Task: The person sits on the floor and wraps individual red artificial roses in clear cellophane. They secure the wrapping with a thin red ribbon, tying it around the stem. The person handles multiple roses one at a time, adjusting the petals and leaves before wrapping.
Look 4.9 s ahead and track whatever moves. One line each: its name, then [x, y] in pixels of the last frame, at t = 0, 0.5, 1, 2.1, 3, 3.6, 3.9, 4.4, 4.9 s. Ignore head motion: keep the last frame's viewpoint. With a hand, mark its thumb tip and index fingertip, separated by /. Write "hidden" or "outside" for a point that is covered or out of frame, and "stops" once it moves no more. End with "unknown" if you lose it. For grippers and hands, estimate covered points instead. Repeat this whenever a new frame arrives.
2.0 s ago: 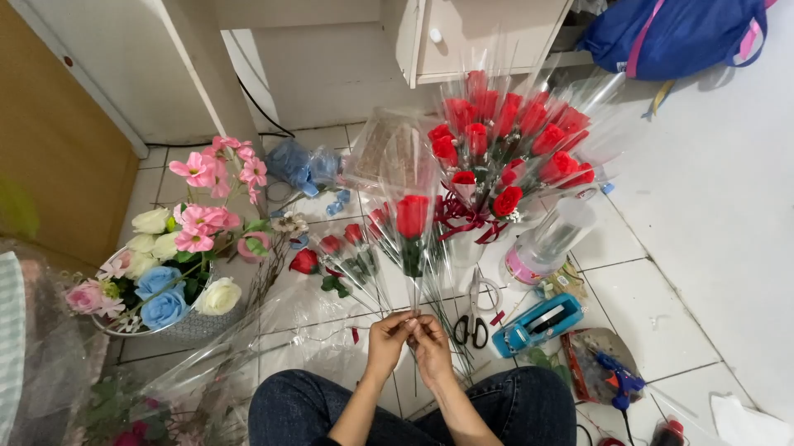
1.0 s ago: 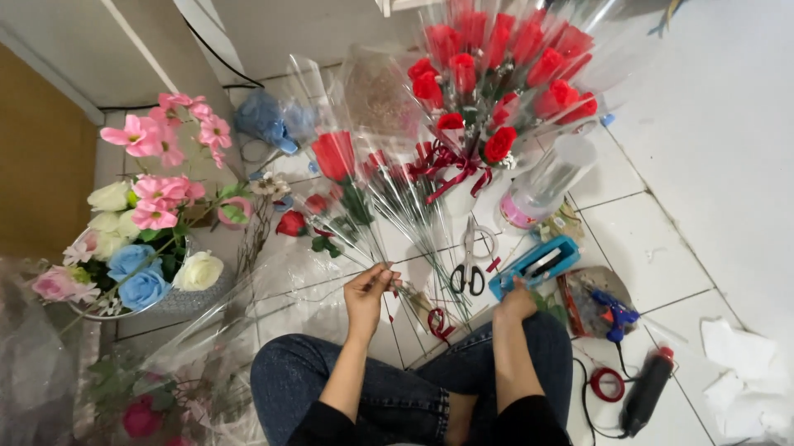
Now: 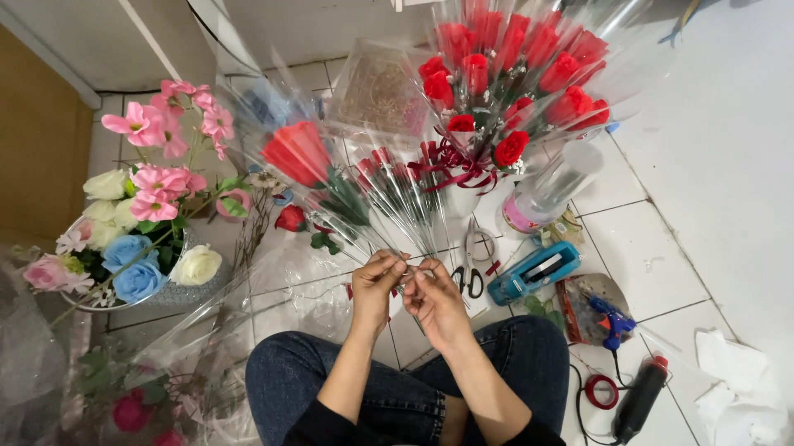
red rose wrapped in clear cellophane: [342, 202] [348, 214] [341, 213] [359, 193] [388, 184] [392, 212] [394, 211] [416, 192] [391, 202]
left hand: [402, 262]/[402, 254] [409, 266]/[408, 257] [403, 267]/[402, 257] [413, 277]/[414, 264] [415, 273]/[412, 267] [409, 277]/[410, 276] [409, 277]/[410, 274] [411, 280]/[409, 281] [426, 311]/[428, 301]
right hand: [419, 275]/[419, 267] [411, 271]/[423, 271] [419, 282]/[425, 265] [416, 281]/[414, 269] [414, 283]/[416, 277] [408, 286]/[415, 289] [409, 286]/[416, 287] [399, 267]/[405, 264] [403, 299]/[416, 291]

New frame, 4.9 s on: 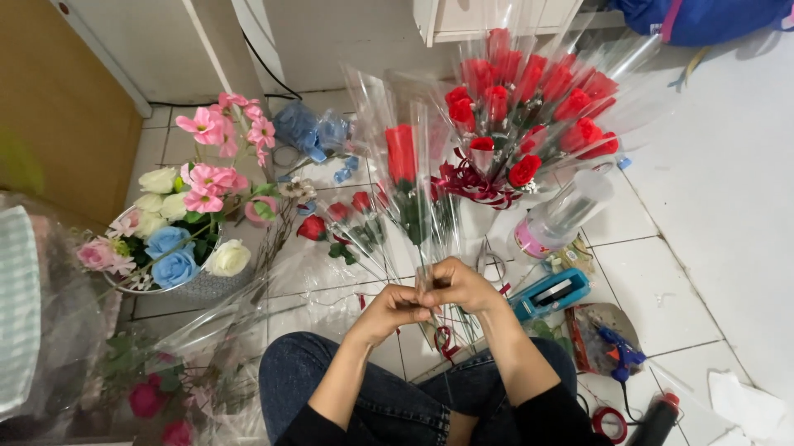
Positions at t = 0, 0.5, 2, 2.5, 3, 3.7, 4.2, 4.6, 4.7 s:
red rose wrapped in clear cellophane: [411, 213] [394, 202] [399, 200] [357, 212] [374, 213] [410, 245] [401, 244] [405, 230] [401, 225]
left hand: [436, 318]/[439, 309] [423, 294]/[421, 290] [421, 293]/[420, 278] [412, 285]/[411, 283] [424, 293]/[420, 292] [445, 331]/[444, 331] [435, 334]/[423, 335] [432, 322]/[430, 319] [432, 319]/[428, 314]
right hand: [416, 304]/[428, 297] [416, 283]/[418, 274] [411, 274]/[414, 267] [414, 300]/[415, 293] [426, 306]/[423, 305] [445, 345]/[440, 352] [433, 346]/[428, 350] [427, 335]/[421, 339] [426, 329]/[421, 336]

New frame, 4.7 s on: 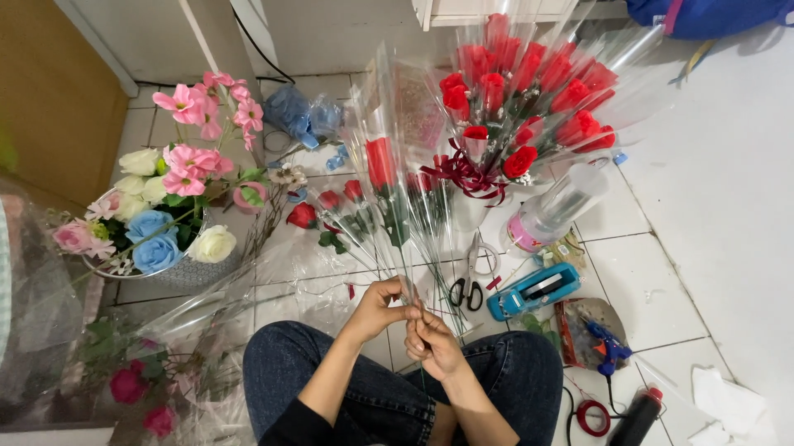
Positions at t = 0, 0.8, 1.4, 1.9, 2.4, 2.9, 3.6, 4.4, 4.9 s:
red rose wrapped in clear cellophane: [393, 216] [419, 206] [399, 233] [389, 229] [390, 193] [405, 193] [394, 199] [385, 200] [383, 199]
left hand: [422, 311]/[418, 306] [412, 286]/[419, 283] [399, 308]/[406, 306] [397, 316]/[403, 301] [406, 300]/[409, 277] [415, 303]/[419, 283] [410, 302]/[414, 281] [410, 302]/[406, 282] [404, 311]/[423, 279]
right hand: [416, 322]/[411, 328] [418, 303]/[406, 295] [523, 293]/[523, 298] [514, 310]/[510, 314] [431, 302]/[424, 273] [416, 295]/[426, 290] [419, 297]/[427, 301] [414, 306]/[411, 302] [417, 316]/[418, 316]

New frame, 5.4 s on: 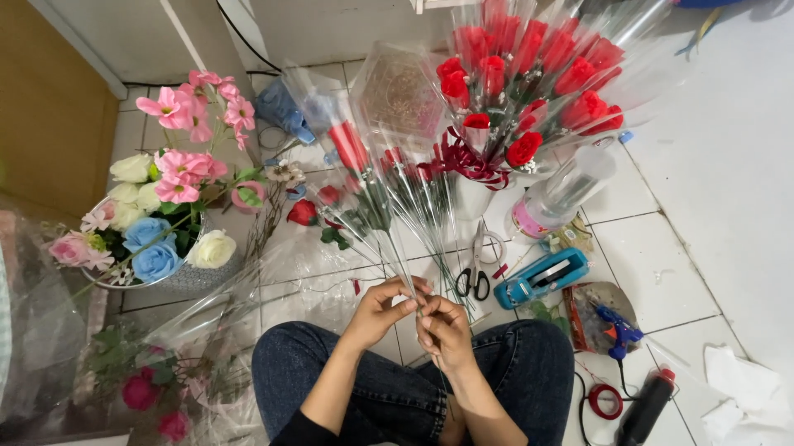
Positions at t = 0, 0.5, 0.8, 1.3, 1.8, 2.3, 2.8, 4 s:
red rose wrapped in clear cellophane: [372, 202] [399, 195] [426, 200] [396, 192] [421, 190] [392, 191] [403, 192] [394, 190]
left hand: [418, 302]/[424, 302] [417, 296]/[419, 301] [415, 302]/[411, 303] [404, 293]/[404, 295] [407, 293]/[410, 294] [402, 290]/[403, 292] [400, 290]/[402, 299] [411, 288]/[413, 296]
right hand: [421, 318]/[424, 319] [423, 309]/[423, 309] [411, 287]/[422, 290] [401, 274]/[408, 279] [402, 279]/[399, 262] [398, 271]/[409, 275] [390, 278]/[391, 272] [408, 259]/[398, 255]

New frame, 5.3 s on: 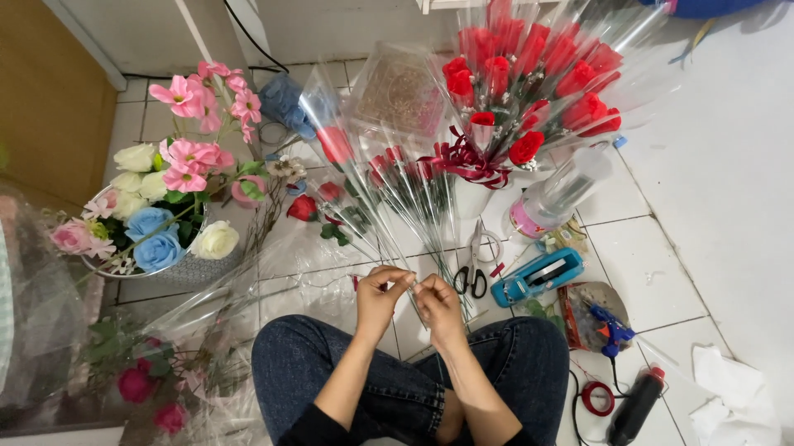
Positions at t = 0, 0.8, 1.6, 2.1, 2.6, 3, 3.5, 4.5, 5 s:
red rose wrapped in clear cellophane: [363, 196] [386, 184] [367, 202] [370, 205] [371, 199] [399, 187] [407, 206] [379, 225] [379, 225]
clear cellophane sheet: hidden hidden hidden hidden hidden hidden hidden [308, 289] [300, 312]
left hand: [415, 278]/[413, 274] [420, 272]/[431, 276] [410, 276]/[425, 280] [410, 279]/[416, 280] [331, 279]/[322, 262] [256, 305]/[239, 277] [256, 324]/[250, 295] [270, 288]/[270, 295] [320, 340]/[316, 310]
right hand: [415, 285]/[418, 294] [415, 289]/[416, 292] [414, 294]/[411, 296] [416, 307]/[410, 305] [410, 291]/[405, 283] [401, 270]/[403, 256] [443, 282]/[440, 271] [370, 275]/[374, 274] [381, 257]/[378, 250]

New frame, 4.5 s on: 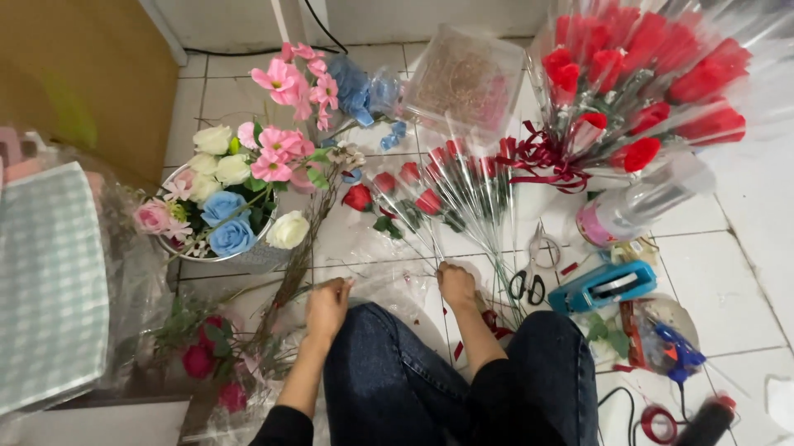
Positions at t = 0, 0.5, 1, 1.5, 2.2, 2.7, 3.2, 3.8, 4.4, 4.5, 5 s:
unwrapped red rose with green leaves: [387, 225] [407, 220] [511, 222] [502, 266] [444, 340] [443, 345] [429, 342] [416, 336] [411, 342] [411, 340] [418, 347]
clear cellophane sheet: [385, 285] [380, 309] [401, 348] [399, 349] [396, 383] [389, 365] [389, 385] [384, 386] [371, 384] [371, 394] [383, 404]
left hand: [349, 280]/[347, 287] [399, 340]/[395, 308] [410, 382]/[427, 347] [434, 362]/[442, 352] [391, 405]/[406, 384] [371, 296]/[368, 293] [361, 377]/[354, 365] [327, 353]/[320, 325] [301, 371]/[276, 338] [309, 385]/[298, 351] [399, 413]/[404, 393]
right hand: [438, 274]/[441, 273] [461, 260]/[458, 251] [569, 293]/[556, 283] [561, 329]/[553, 320] [520, 349]/[508, 346] [518, 349]/[507, 346] [507, 345]/[495, 344] [490, 339]/[480, 335] [485, 345]/[476, 340] [486, 343]/[476, 339] [492, 356]/[481, 351]

